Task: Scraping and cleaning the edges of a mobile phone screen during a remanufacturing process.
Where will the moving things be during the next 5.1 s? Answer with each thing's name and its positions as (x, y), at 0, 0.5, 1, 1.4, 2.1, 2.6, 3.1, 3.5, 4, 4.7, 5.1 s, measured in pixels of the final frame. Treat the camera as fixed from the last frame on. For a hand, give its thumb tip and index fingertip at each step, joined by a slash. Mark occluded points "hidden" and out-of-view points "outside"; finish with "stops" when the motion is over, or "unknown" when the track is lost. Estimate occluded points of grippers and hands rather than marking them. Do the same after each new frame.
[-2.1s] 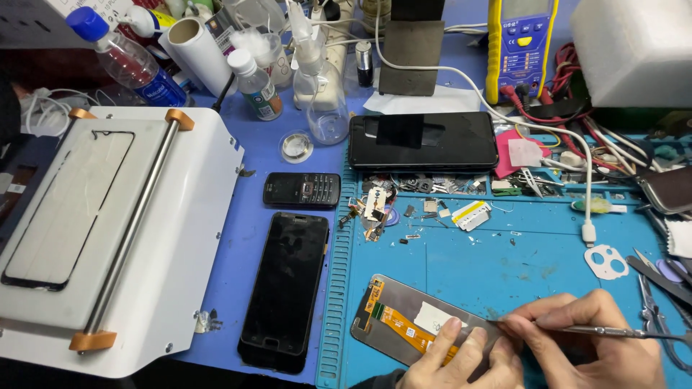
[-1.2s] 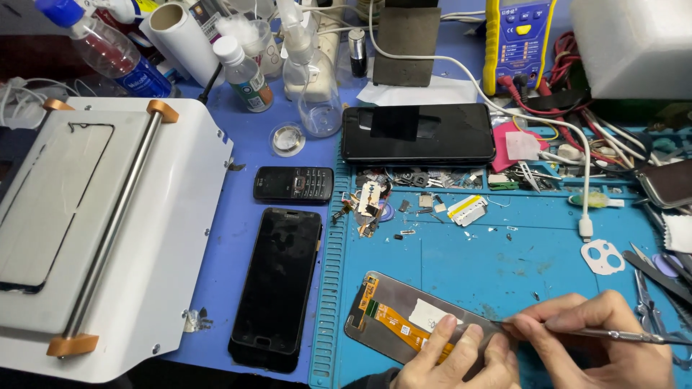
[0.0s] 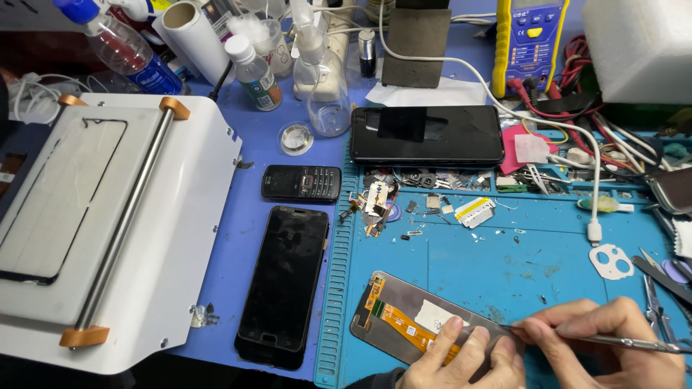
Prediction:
phone screen panel with orange flex cable: (432, 328) (434, 329) (434, 330) (448, 342) outside (463, 385) (456, 383) (458, 388) stops
metal precision scraping knife: (605, 339) (603, 335) (601, 334) (624, 366) outside outside (629, 388) (599, 381) (614, 388) (642, 387) (638, 381)
left hand: (497, 355)/(500, 353) (492, 351)/(499, 354) (498, 353)/(499, 355) outside/(509, 369) outside/(474, 361) outside/(481, 374) outside/(486, 381) outside/(486, 384) outside/(482, 388) stops
right hand: (537, 319)/(569, 323) (533, 315)/(567, 322) (543, 318)/(575, 321) (564, 346)/(594, 340) (596, 372)/(609, 375) outside (587, 376)/(581, 385) (563, 373)/(564, 372) (562, 378)/(563, 379) (604, 374)/(593, 374) (591, 364)/(592, 371)

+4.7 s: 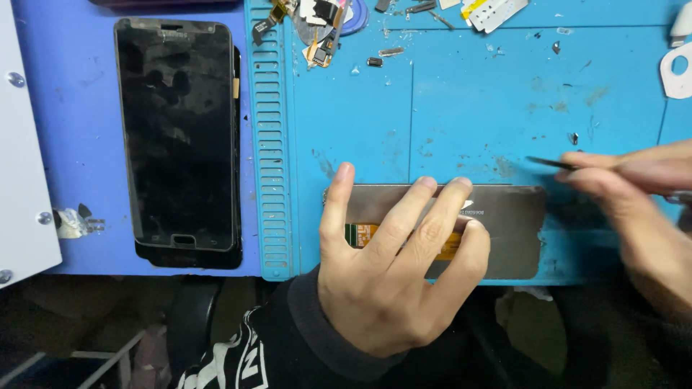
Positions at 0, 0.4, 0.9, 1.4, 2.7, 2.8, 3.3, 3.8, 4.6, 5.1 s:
phone screen panel with orange flex cable: (434, 232) (433, 236) (434, 237) (442, 241) (454, 228) stops
metal precision scraping knife: (643, 187) (649, 183) (655, 198) (644, 224) (643, 220) (642, 221) (654, 215) (634, 207) (656, 200) (655, 199)
left hand: (468, 242)/(469, 229) (467, 243)/(468, 229) (485, 299)/(460, 229) (407, 289)/(373, 218) (515, 248)/(516, 227) (510, 243)/(513, 227) (507, 241)/(500, 233) (513, 241)/(505, 227) (514, 243)/(508, 228) (512, 245)/(510, 227)
right hand: (598, 176)/(581, 176) (594, 168)/(583, 173) (601, 185)/(601, 182) (583, 210)/(601, 226) (599, 206)/(599, 205) (598, 207)/(597, 203) (582, 203)/(578, 209) (565, 191)/(566, 201) (584, 197)/(582, 207) (572, 190)/(572, 198)

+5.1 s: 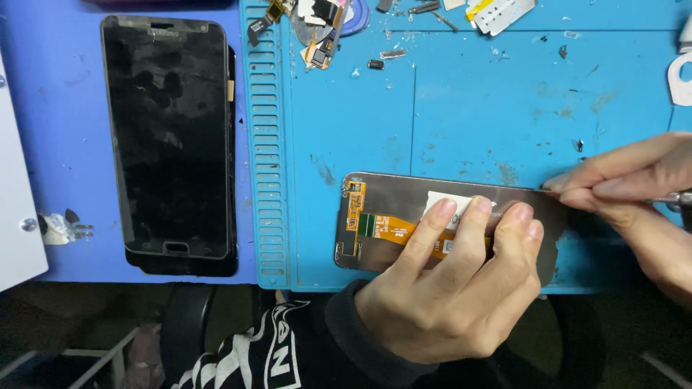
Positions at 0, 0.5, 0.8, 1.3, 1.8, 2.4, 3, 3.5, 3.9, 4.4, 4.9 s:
metal precision scraping knife: (660, 198) (650, 193) (650, 196) (624, 193) (628, 187) (614, 187) (573, 179) (662, 170) (649, 165) (644, 181) (624, 182)
left hand: (515, 249)/(513, 229) (515, 249)/(512, 230) (512, 252)/(510, 231) (513, 252)/(515, 229) (513, 248)/(509, 231) (517, 264)/(511, 231) (518, 273)/(498, 248) (512, 252)/(509, 235) (518, 259)/(523, 232) (517, 247)/(514, 226) (515, 244)/(512, 225)
right hand: (574, 188)/(573, 196) (565, 189)/(575, 192) (564, 191)/(578, 200) (544, 185)/(580, 177) (545, 186)/(570, 179) (535, 185)/(561, 182) (504, 177)/(528, 171) (624, 172)/(619, 182) (590, 173)/(620, 159) (576, 183)/(555, 180) (563, 184)/(553, 191)

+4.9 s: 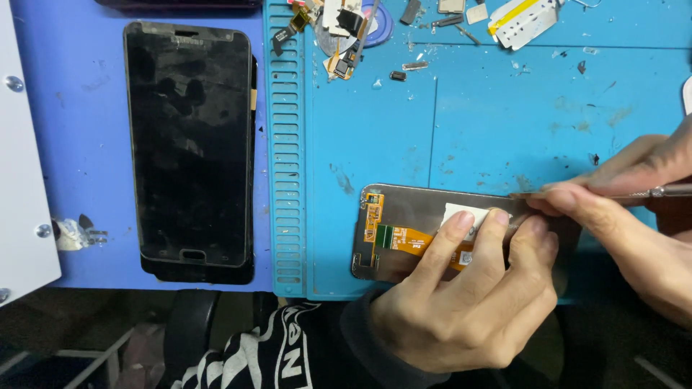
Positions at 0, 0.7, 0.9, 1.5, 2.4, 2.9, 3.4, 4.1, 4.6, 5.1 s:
metal precision scraping knife: (638, 194) (659, 200) (654, 197) (642, 199) (644, 193) (642, 193) (651, 191) (646, 194) (663, 199) (665, 201)
right hand: (576, 195)/(565, 201) (579, 193)/(585, 206) (590, 191)/(594, 205) (573, 190)/(577, 198) (567, 189)/(576, 209) (568, 189)/(573, 200) (577, 187)/(586, 200) (569, 188)/(574, 208) (584, 196)/(588, 214) (592, 193)/(604, 214)

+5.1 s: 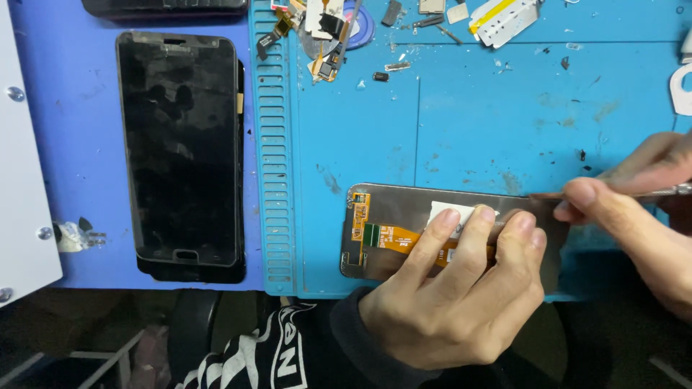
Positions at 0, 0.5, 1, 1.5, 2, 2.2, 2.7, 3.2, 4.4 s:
metal precision scraping knife: (649, 192) (657, 193) (655, 193) (649, 195) (618, 180) (608, 176) (616, 176) (622, 180) (626, 182)
left hand: (520, 254)/(523, 234) (521, 252)/(525, 238) (515, 253)/(523, 233) (518, 253)/(521, 235) (517, 261)/(509, 236) (515, 259)/(510, 235) (517, 261)/(508, 231) (512, 266)/(506, 233) (515, 266)/(512, 233)
right hand: (578, 186)/(590, 207) (579, 186)/(588, 210) (577, 187)/(613, 175) (572, 189)/(593, 209) (544, 178)/(568, 193) (537, 173)/(568, 181) (544, 175)/(572, 182) (550, 181)/(582, 191) (542, 178)/(568, 197)

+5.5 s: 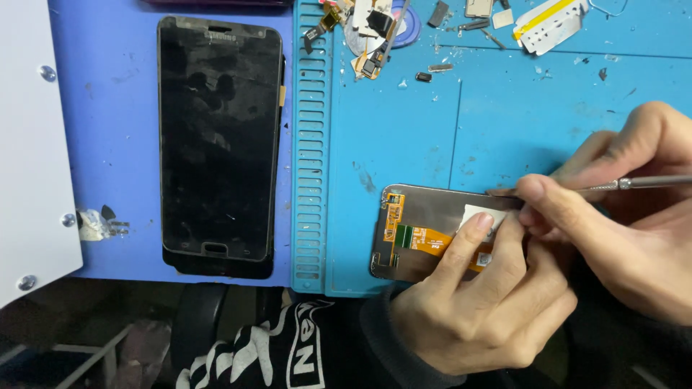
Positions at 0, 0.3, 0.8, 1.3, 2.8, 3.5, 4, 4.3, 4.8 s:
metal precision scraping knife: (613, 185) (619, 187) (608, 185) (616, 191) (624, 200) (627, 192) (610, 191) (627, 193) (612, 192)

